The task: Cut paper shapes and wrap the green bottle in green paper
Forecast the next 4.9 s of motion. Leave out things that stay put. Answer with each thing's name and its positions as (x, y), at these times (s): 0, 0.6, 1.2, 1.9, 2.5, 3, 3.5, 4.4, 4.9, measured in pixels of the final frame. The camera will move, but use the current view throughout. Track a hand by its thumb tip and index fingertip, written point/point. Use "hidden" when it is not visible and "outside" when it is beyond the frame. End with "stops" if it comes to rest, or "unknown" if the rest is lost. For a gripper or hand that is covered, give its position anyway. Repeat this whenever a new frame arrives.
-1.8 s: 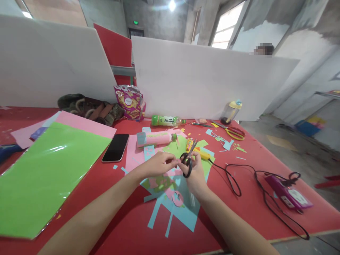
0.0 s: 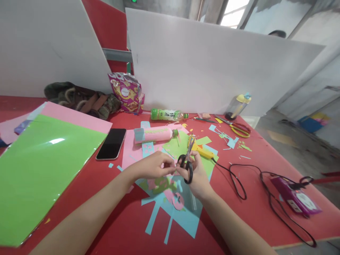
black-handled scissors: (187, 161) (179, 164) (173, 168) stops
small green paper piece: (176, 167) (168, 144) (166, 142) (169, 151) stops
left hand: (176, 169)/(169, 176) (167, 144)/(162, 152) (164, 142)/(158, 149) (168, 149)/(161, 156) (168, 151)/(162, 158) stops
right hand: (177, 168)/(190, 157) (172, 170)/(181, 163) (177, 176)/(171, 168) stops

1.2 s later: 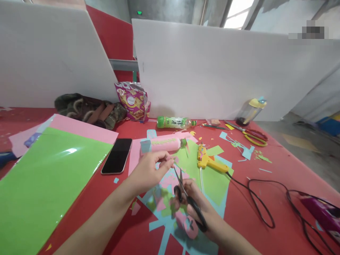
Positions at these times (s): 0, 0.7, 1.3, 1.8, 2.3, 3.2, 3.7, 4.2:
small green paper piece: (175, 160) (179, 170) stops
left hand: (173, 160)/(166, 168) (178, 168)/(170, 177) (178, 170)/(172, 179) stops

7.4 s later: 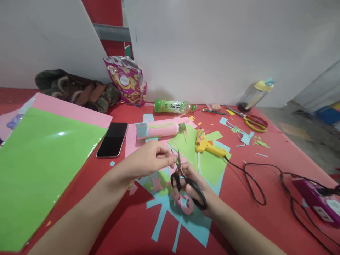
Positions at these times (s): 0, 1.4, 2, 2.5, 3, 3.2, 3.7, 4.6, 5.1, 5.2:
black-handled scissors: (183, 176) (186, 172) (187, 171) (187, 170) (187, 170) (187, 169) (186, 169) (200, 167) stops
small green paper piece: (177, 158) (183, 154) (184, 156) (184, 155) (184, 155) (184, 155) (184, 155) (184, 173) stops
left hand: (178, 160)/(171, 169) (183, 154)/(173, 166) (187, 154)/(181, 167) (186, 154)/(181, 167) (185, 154)/(181, 166) (185, 154)/(182, 166) (183, 154)/(180, 165) (182, 175)/(175, 184) (182, 174)/(173, 182) (183, 171)/(173, 178)
right hand: (187, 187)/(180, 176) (191, 179)/(184, 171) (190, 178)/(185, 171) (188, 177)/(186, 169) (188, 176)/(186, 169) (187, 175)/(185, 168) (185, 175)/(186, 167) (186, 174)/(196, 161) stops

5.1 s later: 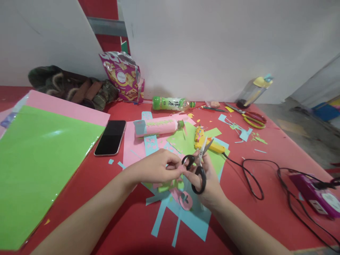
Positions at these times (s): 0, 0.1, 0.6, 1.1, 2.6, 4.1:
black-handled scissors: (199, 164) (199, 163) (201, 161) (202, 160) (197, 159) (183, 169)
small green paper piece: (183, 170) (182, 171) (184, 167) (187, 166) (182, 159) (179, 151)
left hand: (181, 170)/(172, 179) (182, 167)/(172, 175) (176, 159)/(175, 168) (188, 165)/(177, 173) (178, 156)/(174, 165) (174, 152)/(171, 160)
right hand: (184, 170)/(194, 158) (185, 169)/(195, 157) (186, 167)/(198, 155) (187, 166)/(199, 155) (187, 164)/(195, 156) (188, 178)/(180, 165)

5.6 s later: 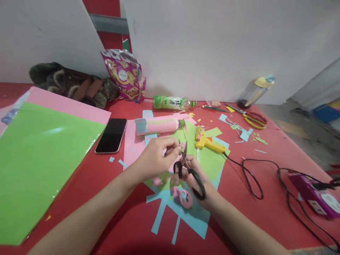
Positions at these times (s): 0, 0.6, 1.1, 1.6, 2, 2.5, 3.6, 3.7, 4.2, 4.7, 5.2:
black-handled scissors: (186, 167) (185, 167) (183, 169) (183, 169) (183, 170) (183, 170) (182, 170) (182, 170) (182, 170) (189, 163) (197, 161)
small green paper piece: (181, 149) (181, 150) (178, 152) (178, 152) (177, 152) (177, 152) (177, 152) (177, 152) (177, 152) (176, 149) (183, 163)
left hand: (178, 148)/(174, 157) (177, 149)/(174, 157) (175, 151)/(172, 159) (175, 151)/(168, 160) (175, 151)/(168, 161) (175, 151)/(168, 162) (175, 153)/(168, 162) (175, 153)/(168, 162) (175, 154)/(168, 163) (174, 150)/(166, 156) (180, 162)/(172, 170)
right hand: (190, 175)/(183, 166) (189, 176)/(184, 166) (188, 179)/(181, 169) (186, 179)/(182, 169) (186, 180)/(182, 169) (185, 180)/(182, 169) (184, 180)/(181, 168) (185, 180)/(181, 168) (184, 179)/(180, 168) (185, 168)/(187, 160) (184, 166)/(195, 156)

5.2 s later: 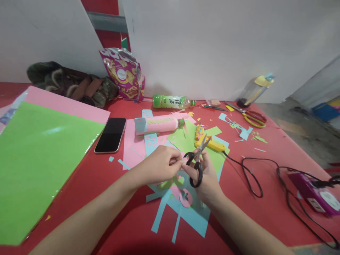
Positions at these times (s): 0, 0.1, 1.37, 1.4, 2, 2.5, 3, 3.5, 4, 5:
black-handled scissors: (197, 160) (197, 160) (184, 168) (184, 168) (183, 168) (182, 170) (183, 169) (183, 168) stops
small green paper piece: (183, 162) (183, 162) (176, 150) (176, 150) (177, 154) (177, 156) (179, 156) (180, 156) (180, 155) (182, 154)
left hand: (180, 161)/(172, 169) (180, 162)/(173, 170) (174, 151)/(167, 160) (174, 152)/(167, 160) (175, 154)/(167, 162) (176, 157)/(172, 166) (177, 158)/(170, 167) (178, 156)/(174, 166) (176, 157)/(174, 166) (179, 155)/(178, 166)
right hand: (184, 165)/(194, 155) (184, 165)/(195, 155) (181, 178)/(182, 166) (182, 178)/(182, 166) (181, 178)/(182, 167) (183, 182)/(180, 168) (185, 181)/(180, 166) (185, 179)/(180, 167) (188, 179)/(178, 167) (186, 174)/(183, 166)

